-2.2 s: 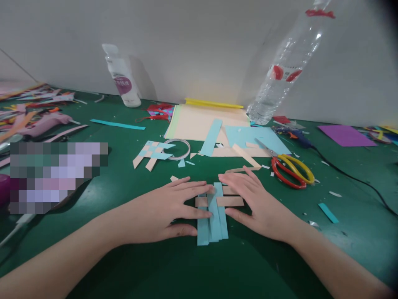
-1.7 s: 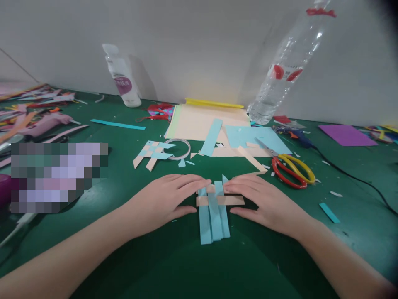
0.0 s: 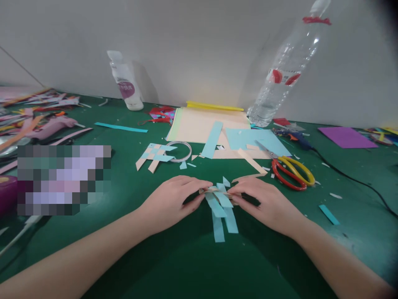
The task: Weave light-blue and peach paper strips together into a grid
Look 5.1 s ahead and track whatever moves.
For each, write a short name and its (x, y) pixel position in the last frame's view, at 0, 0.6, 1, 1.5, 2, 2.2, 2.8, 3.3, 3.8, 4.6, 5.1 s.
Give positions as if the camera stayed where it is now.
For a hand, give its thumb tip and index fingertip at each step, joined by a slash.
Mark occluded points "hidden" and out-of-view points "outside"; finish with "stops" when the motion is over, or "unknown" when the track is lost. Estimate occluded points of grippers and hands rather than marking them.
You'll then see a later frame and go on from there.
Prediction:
woven light-blue and peach paper strips: (221, 205) (221, 205) (222, 202) (223, 201) (221, 210) (221, 210) (218, 210) (220, 210) (221, 211) (223, 214) (219, 199)
left hand: (203, 196)/(212, 188) (203, 195)/(212, 191) (205, 198)/(212, 192) (206, 201)/(218, 190) (200, 199)/(218, 201) (200, 196)/(215, 201) (211, 204)/(216, 187) (213, 200)/(218, 179) (199, 199)/(223, 189) (210, 198)/(217, 204) (209, 193)/(215, 195)
right hand: (236, 199)/(228, 197) (235, 203)/(226, 193) (238, 197)/(226, 194) (237, 194)/(226, 193) (241, 200)/(227, 201) (246, 199)/(230, 201) (233, 212)/(222, 208) (232, 212)/(222, 209) (233, 211)/(225, 211) (235, 250)/(220, 204) (229, 209)/(219, 202)

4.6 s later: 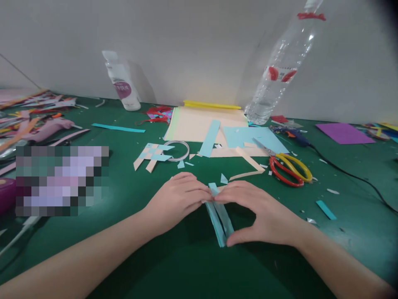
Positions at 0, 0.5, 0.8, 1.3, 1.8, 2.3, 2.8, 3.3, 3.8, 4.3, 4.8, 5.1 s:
woven light-blue and peach paper strips: (218, 211) (214, 197) (212, 194) (215, 193) (214, 200) (206, 209) (204, 208) (205, 205) (202, 200) (202, 200) (203, 202) (204, 206)
left hand: (205, 196)/(213, 202) (204, 191)/(210, 193) (205, 193)/(208, 191) (193, 191)/(204, 176) (210, 200)/(209, 176) (203, 207)/(208, 181) (196, 209)/(184, 205) (189, 204)/(185, 205) (190, 202)/(193, 199) (184, 191)/(187, 190) (192, 194)/(188, 202) (194, 196)/(189, 204)
right hand: (229, 246)/(215, 202) (224, 206)/(215, 199) (224, 198)/(218, 200) (225, 193)/(224, 201) (218, 203)/(219, 216) (224, 201)/(220, 204) (228, 200)/(211, 190) (222, 206)/(212, 204) (221, 210)/(211, 206) (221, 211)/(211, 205) (220, 215)/(213, 204) (216, 231)/(213, 218)

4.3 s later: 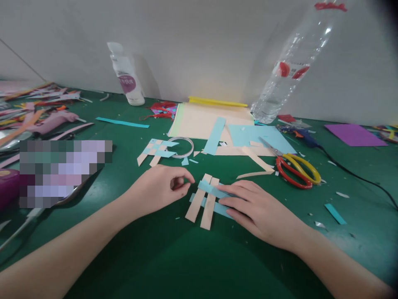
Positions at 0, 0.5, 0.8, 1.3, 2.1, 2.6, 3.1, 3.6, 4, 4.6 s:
woven light-blue and peach paper strips: (209, 199) (210, 200) (212, 205) (208, 207) (207, 208) (213, 210) stops
left hand: (190, 188)/(193, 187) (199, 192)/(194, 199) (201, 194)/(195, 202) (200, 188)/(205, 188) (200, 190)/(199, 193) (202, 193)/(204, 188) (198, 184)/(200, 177) (195, 189)/(195, 196) (195, 187)/(202, 195) (198, 191)/(196, 197)
right hand: (229, 211)/(218, 204) (229, 215)/(221, 203) (225, 232)/(221, 218) (219, 248)/(209, 220) (217, 250)/(207, 218) stops

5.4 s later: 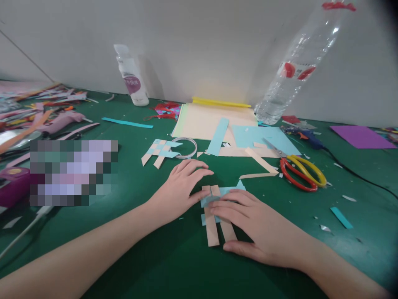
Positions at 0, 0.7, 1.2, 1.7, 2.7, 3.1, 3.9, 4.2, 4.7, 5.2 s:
left hand: (209, 191)/(213, 177) (208, 194)/(212, 177) (203, 189)/(211, 177) (202, 189)/(204, 191) (202, 189)/(200, 196) (202, 188)/(200, 194) (176, 158)/(181, 154) (210, 228)/(218, 185) (209, 219)/(220, 192) (210, 211)/(218, 191)
right hand: (225, 251)/(208, 215) (224, 250)/(208, 215) (222, 249)/(206, 216) (224, 246)/(208, 214) (232, 212)/(223, 200) (229, 215)/(222, 201) (234, 213)/(225, 196) (237, 225)/(228, 198) (235, 225)/(227, 204) (242, 202)/(233, 192)

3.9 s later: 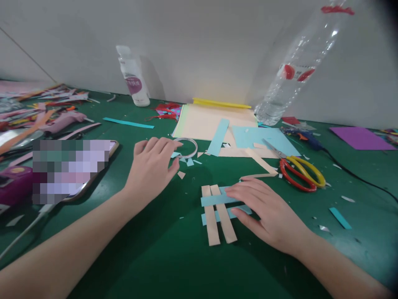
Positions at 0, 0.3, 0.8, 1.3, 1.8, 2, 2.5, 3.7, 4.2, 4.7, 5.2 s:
left hand: (177, 157)/(182, 153) (210, 226)/(218, 185) (209, 217)/(220, 192) (210, 209)/(218, 190) (207, 200)/(210, 196) (209, 204)/(211, 195) (208, 203)/(212, 198) (204, 197)/(205, 195) (206, 216)/(206, 210) (207, 214)/(203, 213) (207, 207)/(210, 202)
right hand: (234, 212)/(225, 195) (237, 223)/(228, 197) (235, 223)/(227, 203) (242, 201)/(233, 191) (236, 206)/(228, 203) (235, 206)/(227, 204) (235, 203)/(226, 203) (233, 217)/(222, 196) (236, 220)/(234, 211) (239, 218)/(234, 208) (240, 213)/(225, 204)

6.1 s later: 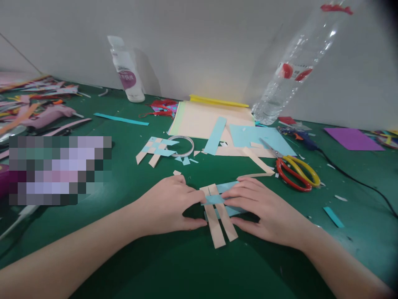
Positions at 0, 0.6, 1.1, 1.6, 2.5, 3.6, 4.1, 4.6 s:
woven light-blue and peach paper strips: (220, 209) (222, 209) (221, 208) (217, 205) (215, 195) (226, 183) (215, 198) (214, 201)
left hand: (204, 221)/(205, 206) (204, 196)/(199, 198) (204, 206)/(207, 198) (201, 197)/(200, 198) (201, 193)/(199, 198) (198, 186)/(203, 179) (203, 196)/(209, 196) (204, 218)/(219, 199)
right hand: (232, 221)/(222, 209) (240, 213)/(251, 222) (235, 219)/(235, 219) (233, 208)/(232, 203) (233, 210)/(229, 209) (237, 205)/(230, 204) (237, 217)/(227, 217) (236, 220)/(230, 202)

